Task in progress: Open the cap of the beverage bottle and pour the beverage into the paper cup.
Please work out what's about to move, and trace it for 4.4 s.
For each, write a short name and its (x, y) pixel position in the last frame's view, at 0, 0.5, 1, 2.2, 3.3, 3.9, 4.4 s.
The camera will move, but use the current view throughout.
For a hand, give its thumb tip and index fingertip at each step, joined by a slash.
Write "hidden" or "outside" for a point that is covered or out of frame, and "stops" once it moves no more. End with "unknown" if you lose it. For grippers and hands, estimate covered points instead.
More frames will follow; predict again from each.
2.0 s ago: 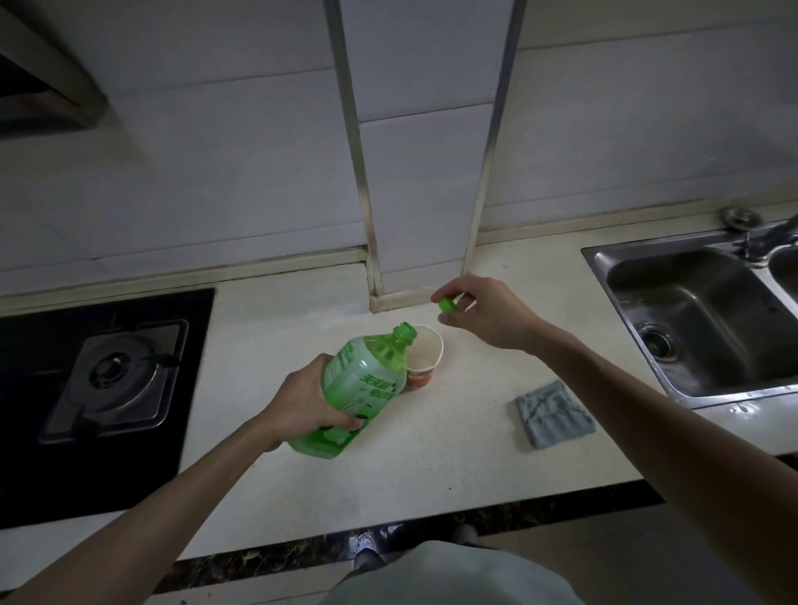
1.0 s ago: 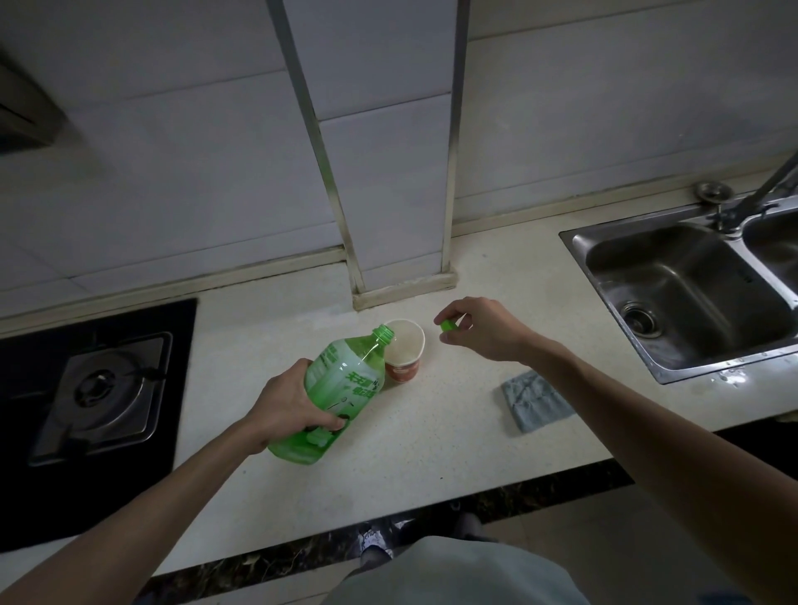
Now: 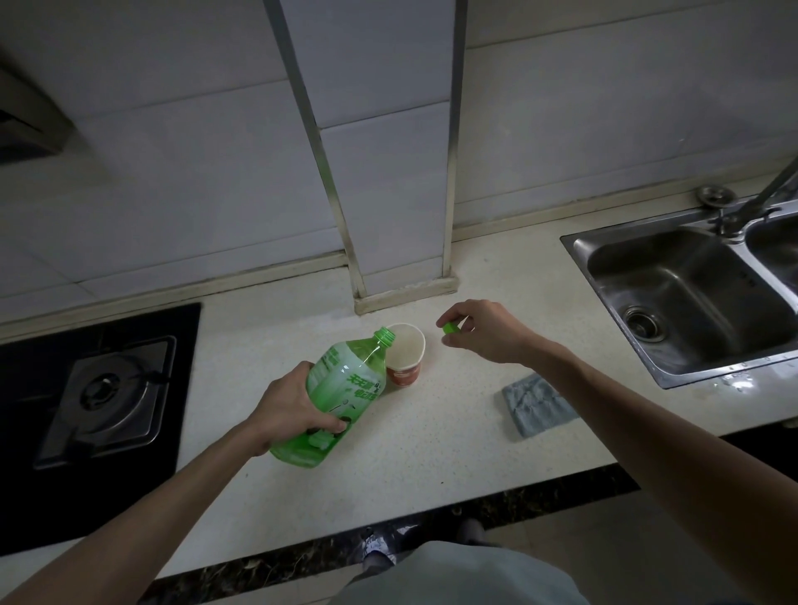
green bottle cap: (450, 328) (447, 327) (445, 328) (434, 315) (447, 319) (444, 322) (445, 326)
right hand: (443, 336)/(439, 321) (440, 336)/(435, 320) (439, 336)/(433, 322) (426, 322)/(423, 308) (439, 326)/(435, 312) (436, 328)/(432, 315) (437, 334)/(433, 319)

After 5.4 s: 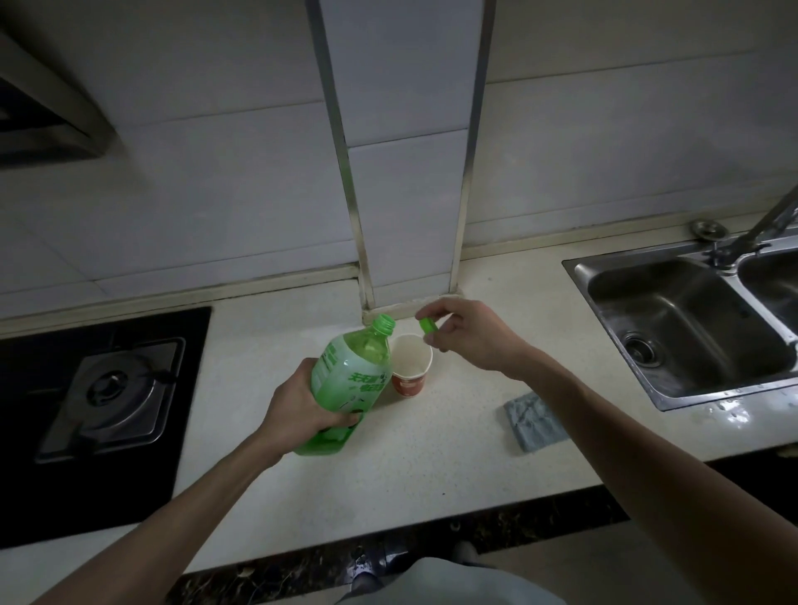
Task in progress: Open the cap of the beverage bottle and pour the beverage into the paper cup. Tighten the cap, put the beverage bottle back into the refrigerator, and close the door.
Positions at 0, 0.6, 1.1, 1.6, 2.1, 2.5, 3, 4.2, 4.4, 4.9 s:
green beverage bottle: (345, 387) (314, 404) (267, 447) (216, 471) (201, 472) (199, 467) (201, 472) (181, 455) (181, 435) (164, 416)
green bottle cap: (428, 326) (350, 341) (282, 388) (210, 390) (161, 396) (168, 389) (173, 399) (166, 376) (183, 347) (158, 327)
left hand: (361, 420)/(334, 369) (324, 448)/(299, 388) (281, 494)/(245, 435) (237, 515)/(191, 458) (224, 523)/(182, 453) (221, 516)/(178, 452) (226, 520)/(179, 457) (187, 516)/(173, 431) (198, 488)/(169, 416) (186, 471)/(147, 399)
right hand: (427, 336)/(419, 316) (357, 352)/(332, 337) (241, 362)/(307, 370) (209, 412)/(191, 383) (130, 426)/(165, 387) (178, 395)/(151, 375) (140, 422)/(197, 396) (112, 382)/(205, 378) (133, 345)/(219, 360) (128, 305)/(192, 332)

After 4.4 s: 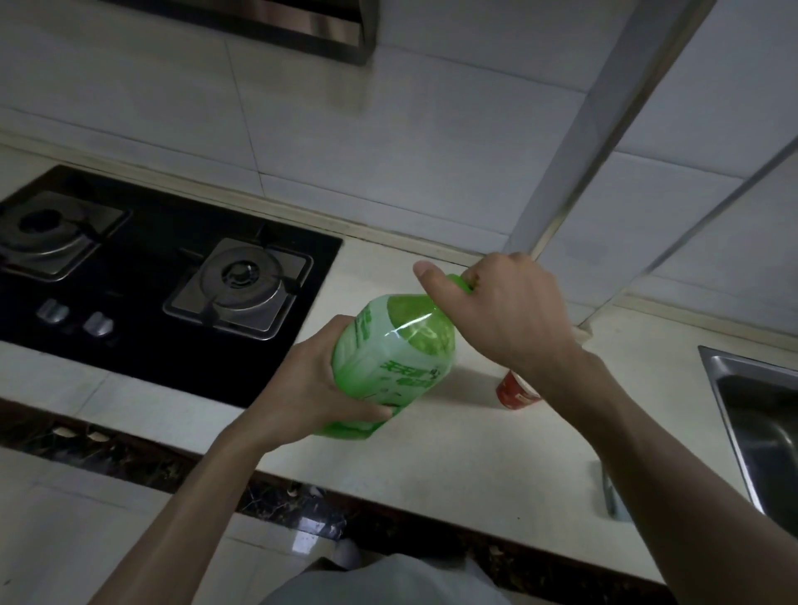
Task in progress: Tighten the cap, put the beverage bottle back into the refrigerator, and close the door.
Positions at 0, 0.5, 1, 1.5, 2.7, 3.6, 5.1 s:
green beverage bottle: (388, 361) (388, 338) (384, 355) (383, 349) (422, 368) outside hidden
green bottle cap: (459, 284) (460, 258) (449, 270) (450, 272) (411, 261) outside hidden
left hand: (391, 417)/(381, 338) (393, 398)/(375, 314) (372, 418)/(384, 326) (384, 405)/(373, 325) (467, 403)/(396, 361) outside unknown
right hand: (418, 262)/(482, 311) (442, 225)/(493, 276) (420, 230)/(474, 279) (420, 249)/(474, 291) (502, 350)/(481, 326) outside unknown

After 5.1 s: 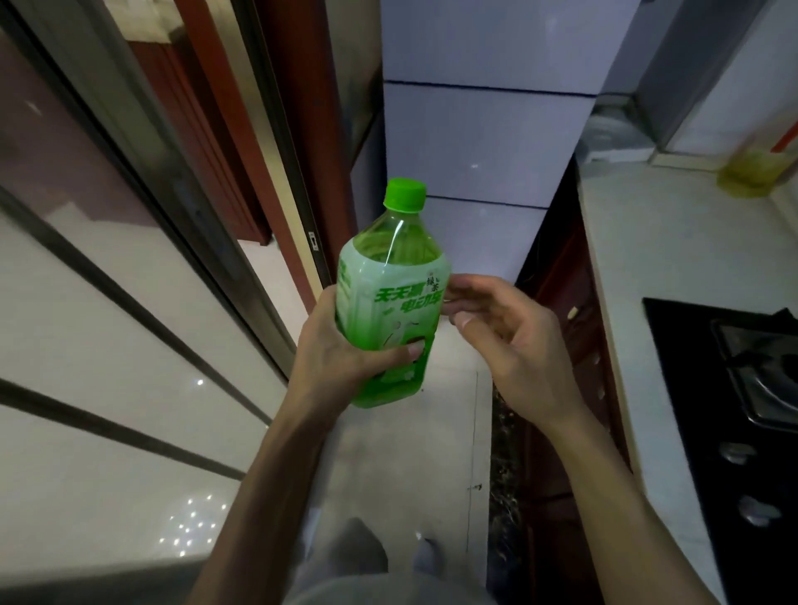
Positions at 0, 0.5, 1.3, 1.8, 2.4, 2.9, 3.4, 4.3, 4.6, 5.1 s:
green beverage bottle: (390, 307) (367, 210) (365, 112) (372, 90) (383, 91) (368, 94) (337, 121) (414, 93) (453, 76) (502, 52)
green bottle cap: (405, 195) (369, 128) (359, 54) (352, 31) (358, 32) (344, 32) (329, 56) (433, 23) outside outside
pale gray refrigerator door: (501, 42) (501, 42) (501, 42) (472, 6) (454, 30) (455, 33) (507, 35) (658, 16) (713, 16) (750, 0)
left hand: (420, 354)/(370, 299) (391, 228)/(355, 210) (387, 119)/(353, 117) (397, 92)/(358, 94) (406, 99)/(370, 96) (394, 101)/(355, 99) (357, 128)/(328, 127) (426, 109)/(405, 96) (467, 94)/(446, 79) (512, 77)/(497, 53)
right hand: (461, 314)/(449, 281) (415, 200)/(404, 179) (397, 88)/(388, 85) (387, 35)/(386, 41) (382, 41)/(384, 46) (375, 56)/(372, 43) (408, 128)/(408, 131) (465, 78)/(479, 63) (502, 68)/(510, 77) (549, 25)/(562, 48)

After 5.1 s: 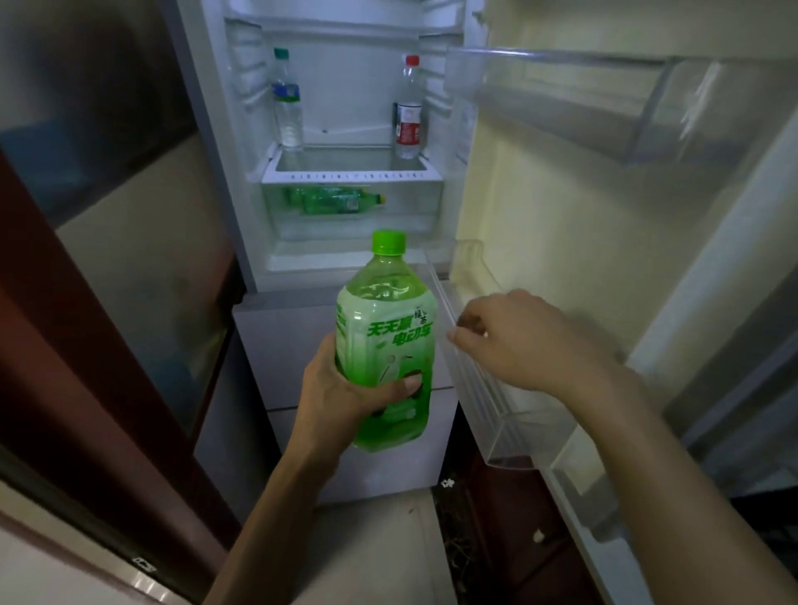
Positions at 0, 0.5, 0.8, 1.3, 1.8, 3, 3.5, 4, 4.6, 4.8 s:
green beverage bottle: (387, 348) (362, 296) (339, 253) (317, 157) (337, 103) (347, 115) (344, 102) (345, 109) stops
green bottle cap: (389, 242) (362, 199) (335, 167) (308, 78) (345, 42) (345, 62) stops
pale gray refrigerator door: (611, 225) (590, 229) (545, 234) stops
left hand: (413, 390)/(379, 343) (389, 327)/(360, 298) (361, 277)/(336, 258) (331, 179)/(304, 160) (358, 118)/(324, 103) (361, 127)/(341, 116) (350, 124)/(328, 115) (343, 122)/(320, 115) (341, 141)/(335, 146) (342, 149)/(334, 151)
right hand: (447, 325)/(469, 340) (448, 324)/(462, 326) (387, 262)/(398, 269) (342, 132)/(341, 135) (358, 100)/(364, 91) (362, 104)/(365, 93) (348, 111)/(353, 96) (357, 113)/(359, 106) (370, 141)/(373, 152) (368, 150)/(373, 159)

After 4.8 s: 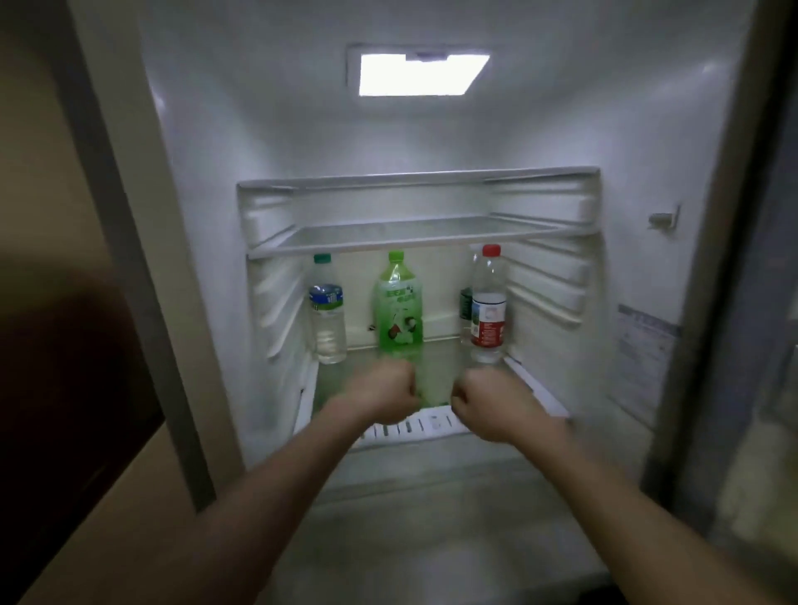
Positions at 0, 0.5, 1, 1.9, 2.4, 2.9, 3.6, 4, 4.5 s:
pale gray refrigerator door: (763, 424) (763, 424) (763, 424) (763, 424) outside outside (663, 485) (529, 426) (451, 387)
left hand: (415, 395)/(405, 401) (461, 501)/(443, 488) outside unknown
right hand: (458, 395)/(469, 410) (541, 497)/(546, 518) outside unknown

